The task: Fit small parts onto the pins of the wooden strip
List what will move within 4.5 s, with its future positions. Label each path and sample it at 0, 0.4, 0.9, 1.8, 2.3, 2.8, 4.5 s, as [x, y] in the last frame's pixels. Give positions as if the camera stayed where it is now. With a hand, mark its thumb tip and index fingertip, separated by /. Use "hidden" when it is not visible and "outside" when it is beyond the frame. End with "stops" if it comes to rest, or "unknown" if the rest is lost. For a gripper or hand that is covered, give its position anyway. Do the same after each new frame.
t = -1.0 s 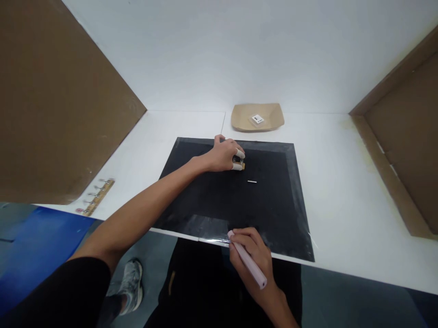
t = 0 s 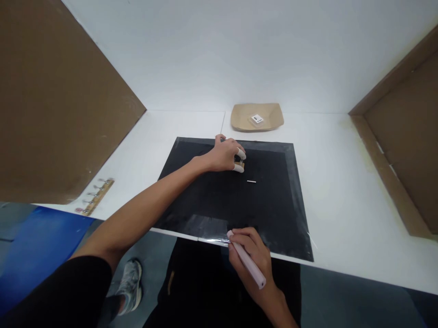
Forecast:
left hand: [243, 170]/[242, 164] [243, 170]/[242, 164] [242, 171]/[242, 162] [242, 170]/[242, 162] [242, 170]/[242, 163] [241, 170]/[242, 162] [243, 158]/[242, 149]

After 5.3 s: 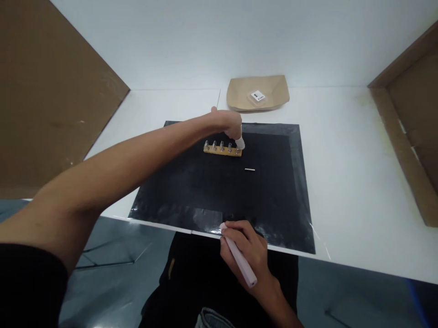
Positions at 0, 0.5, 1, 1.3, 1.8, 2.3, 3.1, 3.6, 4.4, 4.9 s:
left hand: [239, 145]/[234, 136] [239, 142]/[240, 134] [242, 142]/[241, 133] [244, 139]/[241, 140] [239, 146]/[239, 145] [237, 154]/[235, 150] [236, 154]/[235, 150] [238, 159]/[237, 148] [247, 139]/[241, 140] [240, 147]/[239, 145]

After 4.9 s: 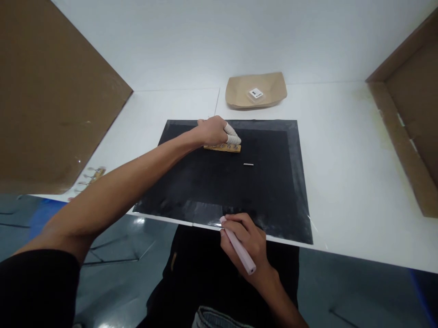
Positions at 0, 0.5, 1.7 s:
left hand: [239, 142]/[238, 141] [231, 141]/[235, 141] [240, 152]/[237, 144]

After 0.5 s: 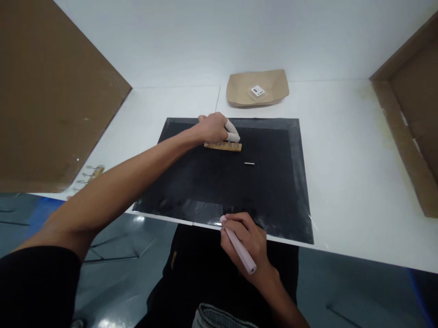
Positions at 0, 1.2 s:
left hand: [232, 140]/[236, 139] [241, 151]/[237, 143]

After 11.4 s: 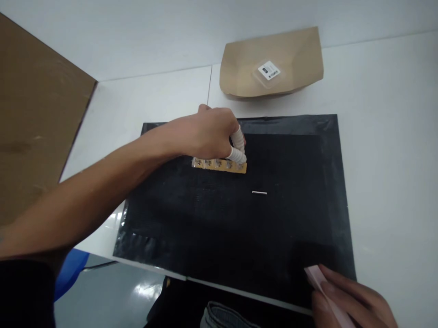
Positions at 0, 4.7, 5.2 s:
left hand: [235, 155]/[239, 158] [238, 157]/[238, 161] [244, 158]/[243, 154]

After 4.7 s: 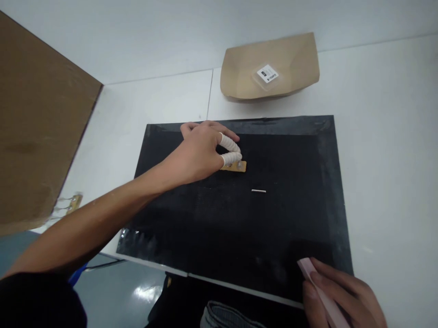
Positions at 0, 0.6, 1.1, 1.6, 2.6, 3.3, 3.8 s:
pink pen-shaped tool: hidden hidden hidden [326, 298] [332, 310] [340, 325] [339, 325]
left hand: [238, 156]/[238, 160] [243, 157]/[243, 154] [248, 157]/[241, 154] [247, 158]/[228, 161] [236, 158]/[234, 160] [236, 157]/[238, 159] [240, 146]/[238, 141]

